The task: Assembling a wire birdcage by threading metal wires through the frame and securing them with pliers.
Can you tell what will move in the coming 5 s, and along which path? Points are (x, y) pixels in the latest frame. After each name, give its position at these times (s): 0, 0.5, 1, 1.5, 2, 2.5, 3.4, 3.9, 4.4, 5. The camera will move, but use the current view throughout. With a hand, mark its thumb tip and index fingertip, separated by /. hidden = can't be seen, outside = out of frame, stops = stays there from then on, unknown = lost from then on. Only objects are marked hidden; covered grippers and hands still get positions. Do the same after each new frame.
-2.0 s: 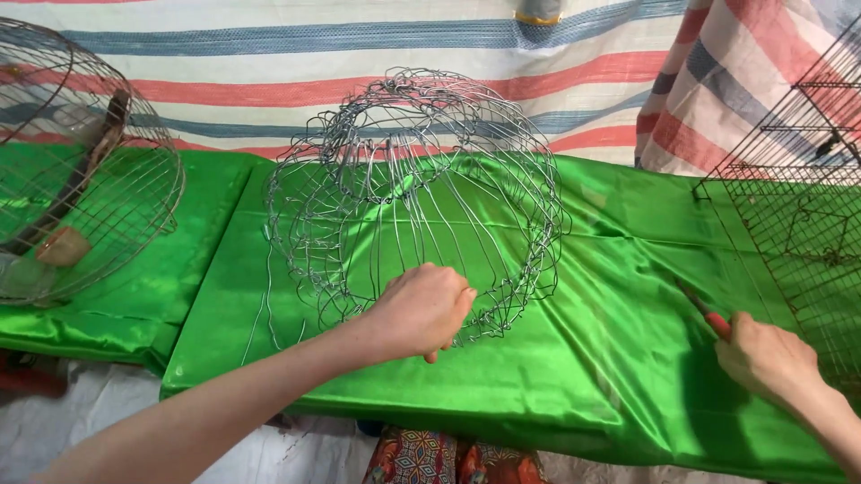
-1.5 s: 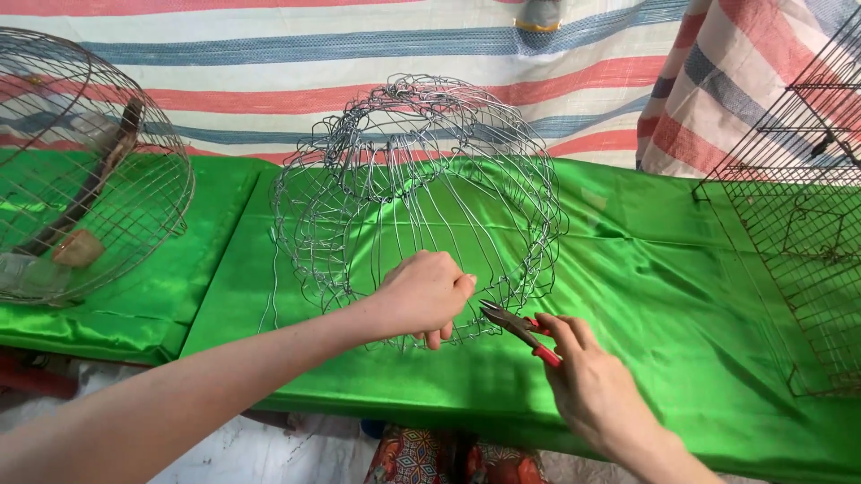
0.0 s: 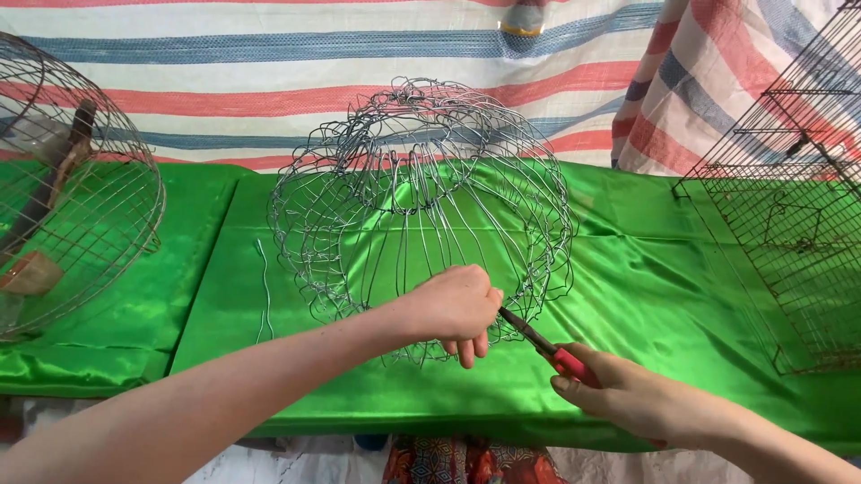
red-handled pliers: (554, 355) (542, 344) (545, 341) (543, 347) (542, 358) (536, 357) (528, 355) (572, 312) (544, 289) (537, 295)
silver wire birdcage frame: (421, 219) (420, 217) (424, 217) (430, 219) (435, 224) (441, 219) (458, 212) (444, 219) (425, 220) (418, 217)
left hand: (501, 295)/(482, 342) (498, 293)/(483, 343) (500, 291)/(485, 345) (497, 298)/(488, 334) (497, 298)/(487, 341) (495, 300)/(483, 340) (498, 282)/(491, 321) (490, 280)/(486, 306) (482, 280)/(479, 311) (480, 287)/(475, 312)
right hand: (549, 383)/(574, 392) (542, 372)/(546, 332) (546, 364)/(564, 364) (536, 368)/(551, 371) (534, 376)/(528, 356) (530, 376)/(533, 350) (524, 378)/(526, 336) (574, 337)/(584, 275) (553, 307)/(562, 260) (557, 306)/(558, 266)

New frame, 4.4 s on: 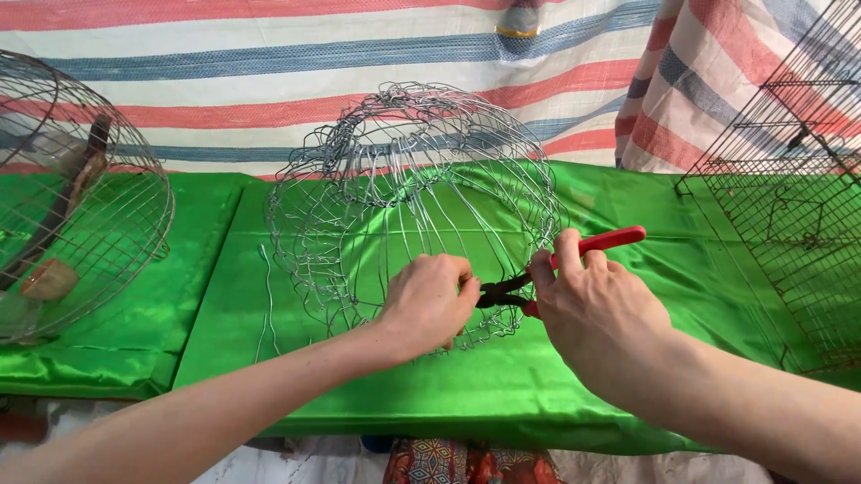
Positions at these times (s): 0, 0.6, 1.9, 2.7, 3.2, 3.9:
left hand: (471, 279)/(468, 310) (470, 287)/(465, 311) (470, 285)/(469, 313) (467, 295)/(469, 328) stops

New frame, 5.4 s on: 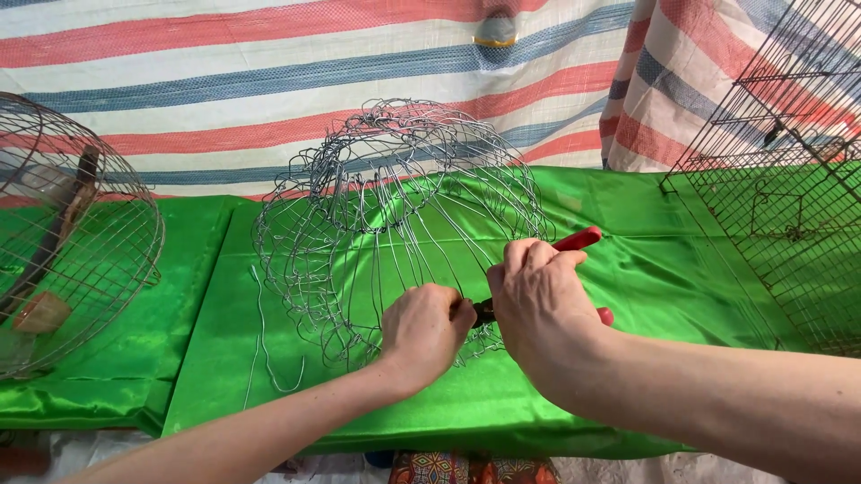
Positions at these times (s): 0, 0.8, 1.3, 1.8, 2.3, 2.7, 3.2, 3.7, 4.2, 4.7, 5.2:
red-handled pliers: (509, 300) (509, 297) (509, 297) (508, 299) (506, 302) (547, 337) (519, 354) (513, 356) (521, 360) (515, 363) (509, 370)
silver wire birdcage frame: (402, 235) (401, 234) (399, 236) (398, 235) (399, 235) (402, 234) (413, 237) (404, 238) (392, 237) (379, 242) (385, 243)
left hand: (463, 308)/(459, 338) (464, 309)/(460, 338) (461, 309)/(456, 344) (462, 309)/(457, 342) (465, 309)/(461, 336) (464, 302)/(458, 338) (468, 298)/(458, 338) (453, 308)/(462, 334) (446, 317)/(462, 325) (429, 330)/(451, 332) (444, 323)/(457, 328)
right hand: (547, 296)/(524, 268) (526, 307)/(528, 269) (519, 315)/(529, 270) (525, 311)/(530, 274) (529, 299)/(528, 281) (565, 355)/(565, 334) (521, 375)/(530, 347) (507, 375)/(521, 359) (504, 379)/(532, 381) (499, 382)/(520, 375) (489, 382)/(508, 381)

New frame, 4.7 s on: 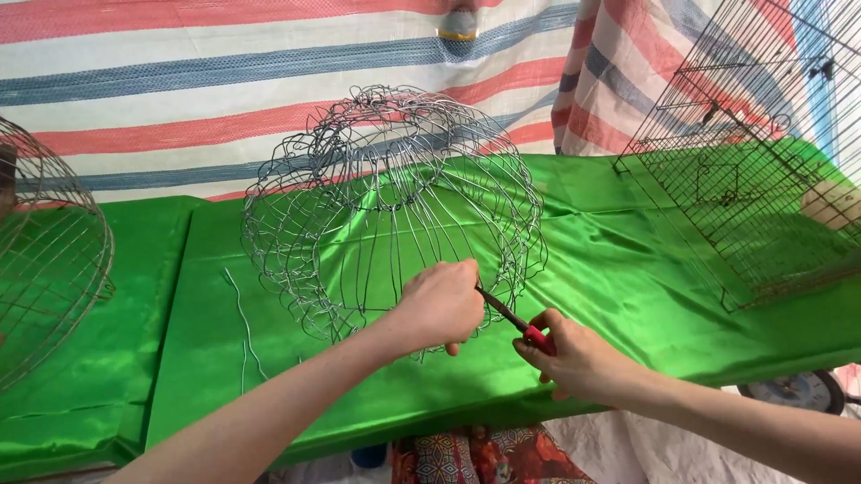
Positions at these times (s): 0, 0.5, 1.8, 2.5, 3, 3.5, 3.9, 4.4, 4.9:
red-handled pliers: (527, 329) (522, 338) (524, 335) (622, 315) (645, 254) (644, 253) (644, 257) stops
silver wire birdcage frame: (394, 222) (401, 222) (413, 217) (409, 217) (434, 215) (440, 212) (430, 212) stops
left hand: (454, 304)/(471, 304) (468, 295)/(476, 300) (470, 293)/(482, 293) (446, 311)/(469, 273) (506, 335)/(514, 325) (507, 315)/(517, 282) (458, 317)/(509, 287) (481, 308)/(504, 291) (469, 321)/(505, 281)
right hand: (516, 348)/(531, 341) (505, 350)/(519, 349) (508, 348)/(519, 345) (613, 337)/(605, 329) (628, 271)/(647, 242) (629, 272)/(647, 246) (629, 271)/(646, 250) stops

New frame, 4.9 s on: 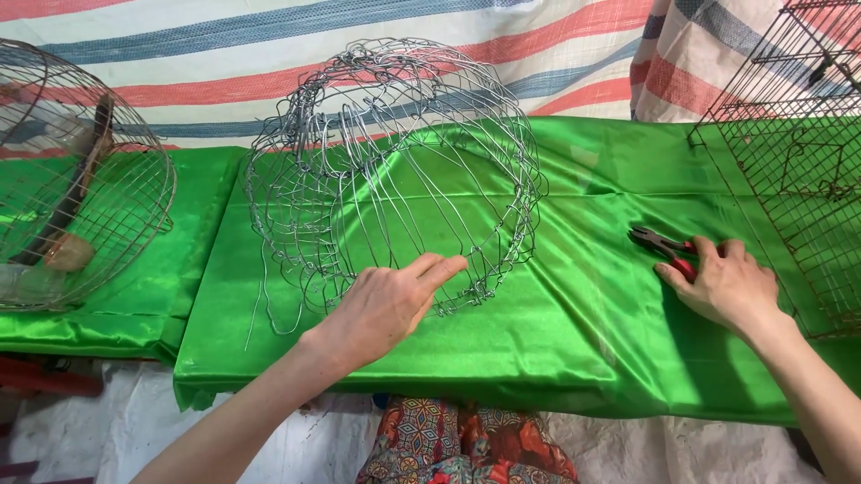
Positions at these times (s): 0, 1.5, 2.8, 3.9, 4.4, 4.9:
left hand: (421, 295)/(463, 259) (420, 279)/(439, 288) (411, 316)/(386, 310) (419, 326)/(426, 320) (394, 325)/(389, 312) (386, 283)/(363, 227)
right hand: (658, 265)/(696, 248) (472, 312)/(469, 298) (484, 306)/(485, 301) (490, 306)/(490, 301) (492, 307)/(487, 299) (485, 311)/(488, 299)

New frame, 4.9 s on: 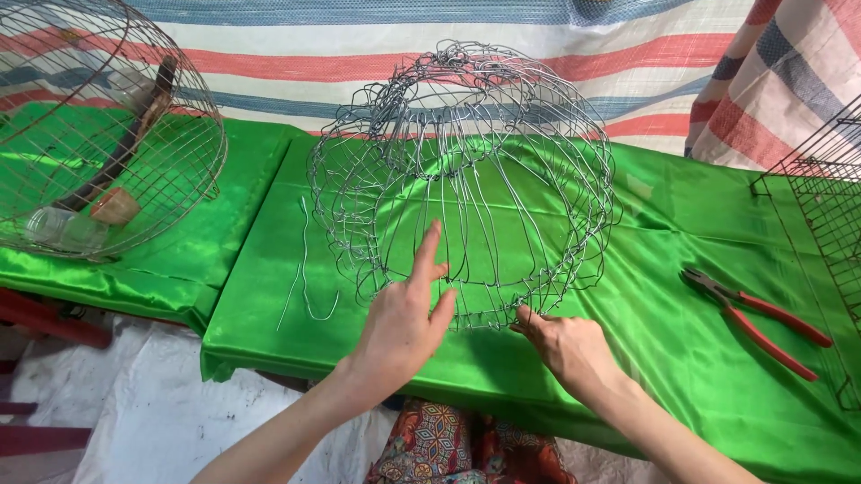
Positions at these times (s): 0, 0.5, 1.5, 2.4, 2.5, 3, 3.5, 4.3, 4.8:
left hand: (452, 293)/(438, 233) (460, 283)/(462, 285) (461, 285)/(461, 268) (459, 287)/(457, 247) (447, 290)/(450, 240) (378, 292)/(375, 262) (476, 307)/(482, 271) (463, 293)/(474, 293) (464, 292)/(474, 291)
right hand: (526, 331)/(529, 319) (524, 332)/(525, 316) (524, 330)/(530, 317) (515, 337)/(518, 295) (515, 349)/(515, 293) (536, 333)/(528, 300) (514, 310)/(520, 282) (510, 302)/(525, 287) (518, 300)/(526, 283)

